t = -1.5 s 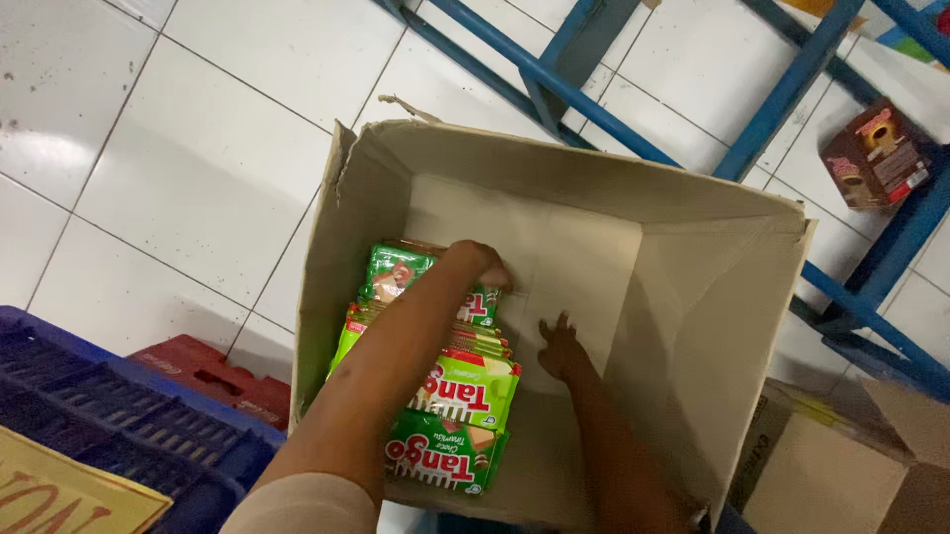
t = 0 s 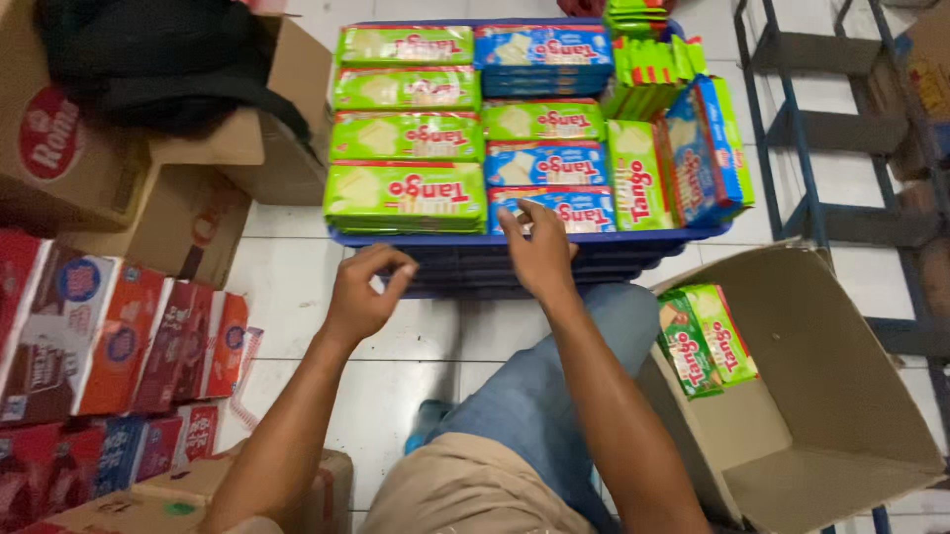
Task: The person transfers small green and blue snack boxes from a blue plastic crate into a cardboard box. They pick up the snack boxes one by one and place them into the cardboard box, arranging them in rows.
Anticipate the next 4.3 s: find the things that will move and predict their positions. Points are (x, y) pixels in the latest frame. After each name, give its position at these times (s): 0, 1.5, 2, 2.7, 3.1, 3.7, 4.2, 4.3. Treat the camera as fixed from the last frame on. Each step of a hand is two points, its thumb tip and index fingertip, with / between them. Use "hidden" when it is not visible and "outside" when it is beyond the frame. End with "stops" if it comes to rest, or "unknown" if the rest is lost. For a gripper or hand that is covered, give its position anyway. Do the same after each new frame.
stack of lime green Tango wafer packs: (405, 196) (585, 228) (863, 348) (744, 321) (769, 322) (712, 339) (725, 328) (727, 329)
left hand: (415, 275)/(417, 278) (498, 305)/(507, 266) (740, 334)/(743, 324) (733, 302)/(741, 304) (760, 325)/(761, 325) (725, 336)/(701, 323) (745, 353)/(719, 344) (749, 350)/(722, 345)
right hand: (500, 214)/(518, 213) (643, 250)/(678, 229) (893, 405)/(897, 401) (748, 353)/(747, 365) (745, 398)/(739, 405) (670, 418)/(684, 434) (669, 423)/(685, 434) (675, 427)/(689, 434)

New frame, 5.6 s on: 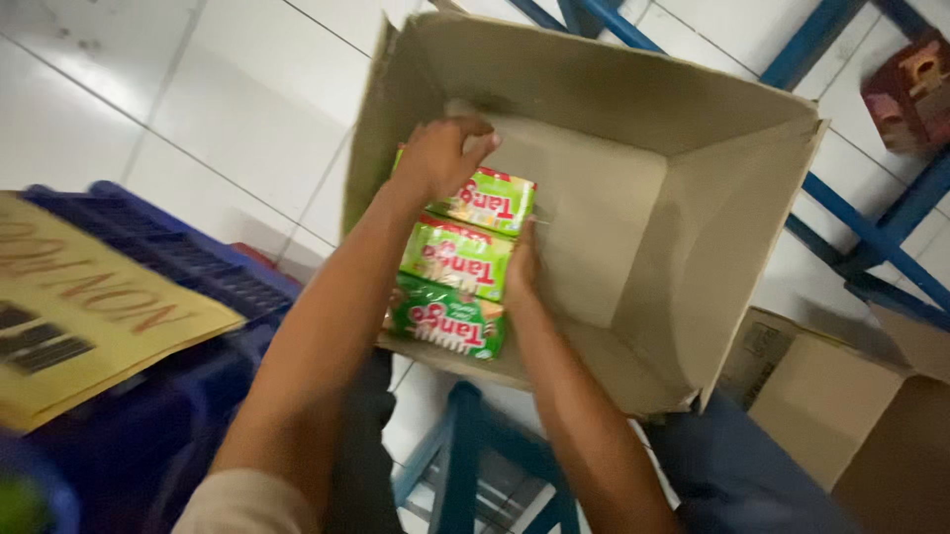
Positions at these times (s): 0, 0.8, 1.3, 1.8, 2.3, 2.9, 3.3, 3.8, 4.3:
stack of lime green Tango wafer packs: outside outside outside outside outside outside (520, 184) (472, 164) (474, 190)
left hand: (499, 142)/(494, 139) outside outside outside outside outside (357, 423)/(359, 398) (391, 337)/(393, 311) (460, 164)/(455, 141)
right hand: (516, 212)/(497, 232) (549, 305)/(551, 290) outside outside outside outside (590, 269)/(650, 218) (516, 195)/(544, 161) (561, 243)/(554, 259)

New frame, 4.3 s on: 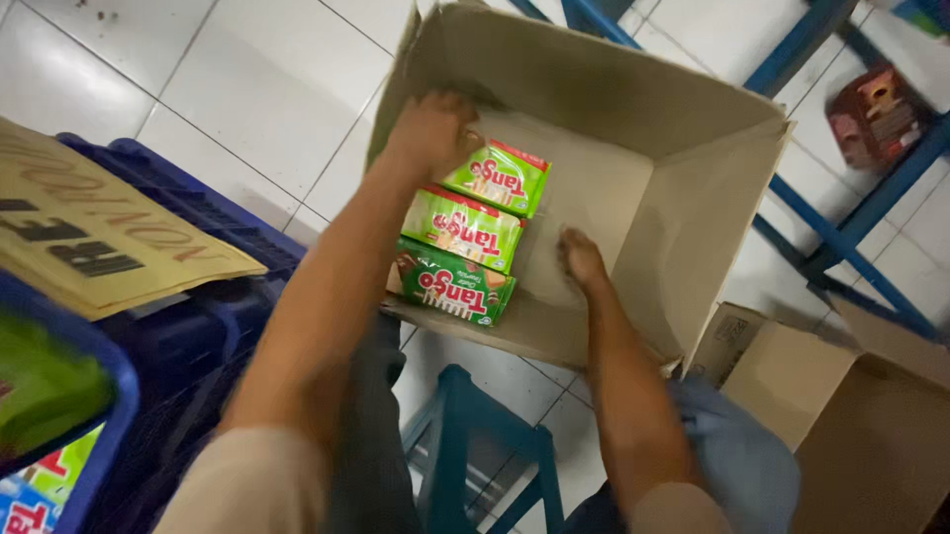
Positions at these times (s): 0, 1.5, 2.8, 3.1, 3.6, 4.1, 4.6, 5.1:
open cardboard box with torn edges: (576, 193) (576, 193) (576, 193) (576, 193) (554, 204) (565, 187) (566, 186) (528, 173)
stack of lime green Tango wafer packs: (490, 174) (468, 168) (455, 207) stops
left hand: (485, 143)/(479, 123) (377, 112)/(348, 94) (394, 158)/(349, 122) (409, 354)/(398, 309) (387, 364)/(383, 343) (403, 271)/(382, 258) (427, 292)/(417, 292) (430, 299)/(419, 288)
right hand: (566, 231)/(557, 247) (551, 191)/(507, 195) (598, 196)/(587, 199) (558, 229)/(564, 220) (544, 344)/(577, 321) (613, 338)/(617, 337) (612, 326)/(635, 325) (596, 315)/(642, 312)

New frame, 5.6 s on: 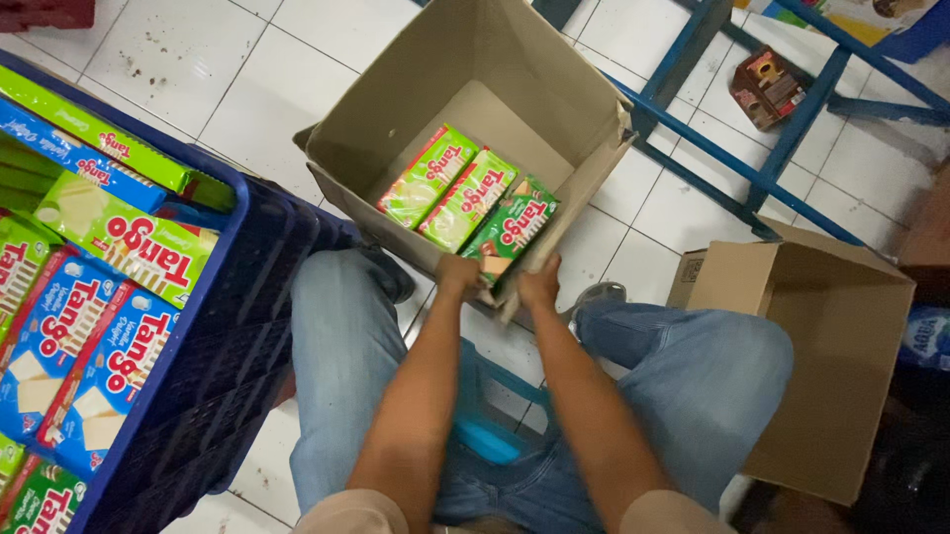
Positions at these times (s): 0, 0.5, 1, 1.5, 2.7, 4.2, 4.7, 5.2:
open cardboard box with torn edges: (468, 148) (474, 150) (506, 155) (542, 164) (543, 180) stops
stack of lime green Tango wafer packs: (427, 177) (427, 177) (427, 177) (427, 177) (524, 208) (515, 228) (515, 228) (510, 236)
left hand: (490, 293)/(477, 284) (442, 243)/(407, 256) (465, 256)/(430, 250) (503, 287)/(459, 284) (549, 165)/(539, 142) (530, 144)/(528, 160) (572, 148)/(556, 164) (569, 174)/(557, 186)
right hand: (524, 276)/(547, 258) (576, 263)/(592, 237) (623, 252)/(637, 228) (640, 239)/(664, 222) (620, 172)/(623, 162) (547, 191)/(558, 203) (581, 157)/(585, 177) (561, 172)/(576, 206)

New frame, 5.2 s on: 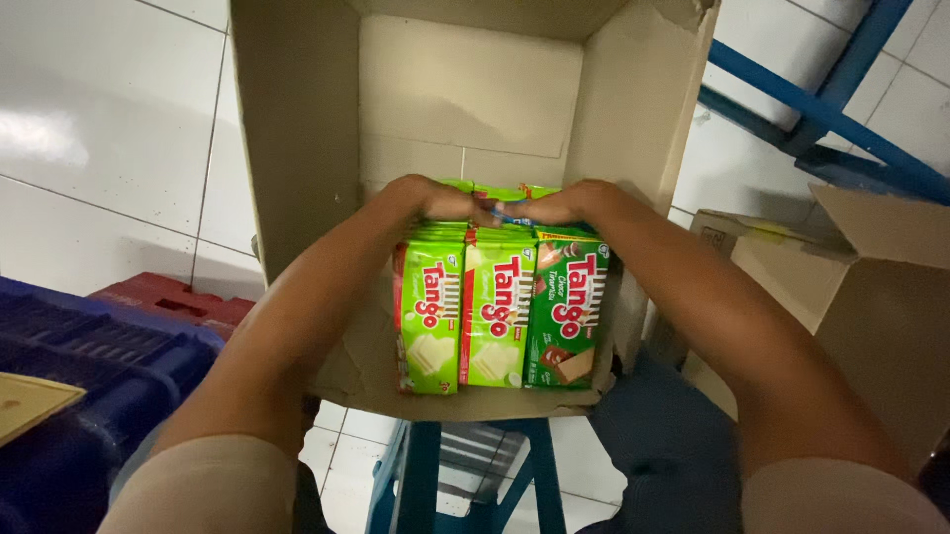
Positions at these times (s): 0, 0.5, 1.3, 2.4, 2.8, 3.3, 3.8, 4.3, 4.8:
open cardboard box with torn edges: (468, 200) (468, 200) (468, 200) (493, 193) (491, 205) (456, 210) (393, 211) (415, 217) (435, 244)
stack of lime green Tango wafer packs: (430, 307) (430, 304) (430, 303) (463, 307) (468, 325) (442, 345) (445, 320) (493, 314) (531, 342)
left hand: (502, 203)/(493, 193) (470, 211)/(466, 202) (376, 192)/(404, 192) (431, 285)/(469, 280) (438, 293)/(484, 296) (415, 305)/(458, 296) (407, 298)/(448, 300) (447, 297)/(499, 273) (485, 327)/(522, 315)
right hand: (483, 228)/(523, 242) (457, 193)/(484, 197) (495, 167)/(507, 170) (634, 311)/(652, 285) (647, 304)/(678, 250) (585, 281)/(602, 211) (589, 194)/(590, 120) (671, 222)/(668, 201) (706, 202)/(720, 161)

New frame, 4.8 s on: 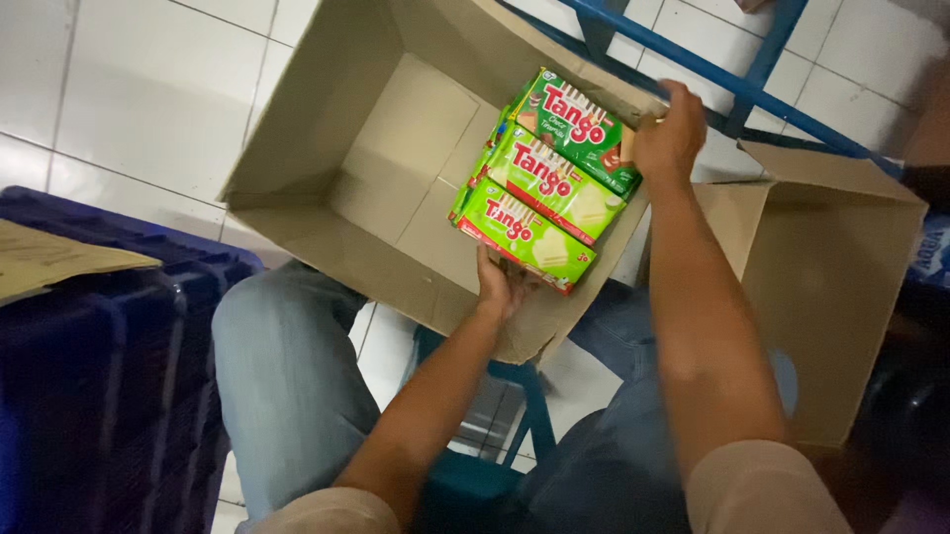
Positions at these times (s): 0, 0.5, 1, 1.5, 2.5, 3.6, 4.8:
open cardboard box with torn edges: (442, 171) (446, 158) (454, 151) (444, 106) (454, 95) stops
stack of lime green Tango wafer packs: (522, 237) (519, 160) (519, 160) (519, 160) (519, 160) (519, 160) hidden
stack of lime green Tango wafer packs: hidden hidden hidden hidden outside outside (547, 316)
left hand: (483, 246)/(515, 245) (448, 260)/(438, 247) (426, 286)/(416, 266) (418, 243)/(403, 219) (294, 522)/(300, 480) outside (497, 349)/(455, 287)
right hand: (656, 122)/(662, 86) (592, 257)/(611, 242) (593, 240)/(608, 222) (604, 189)/(617, 166) (288, 262)/(286, 246) outside (557, 253)/(622, 190)

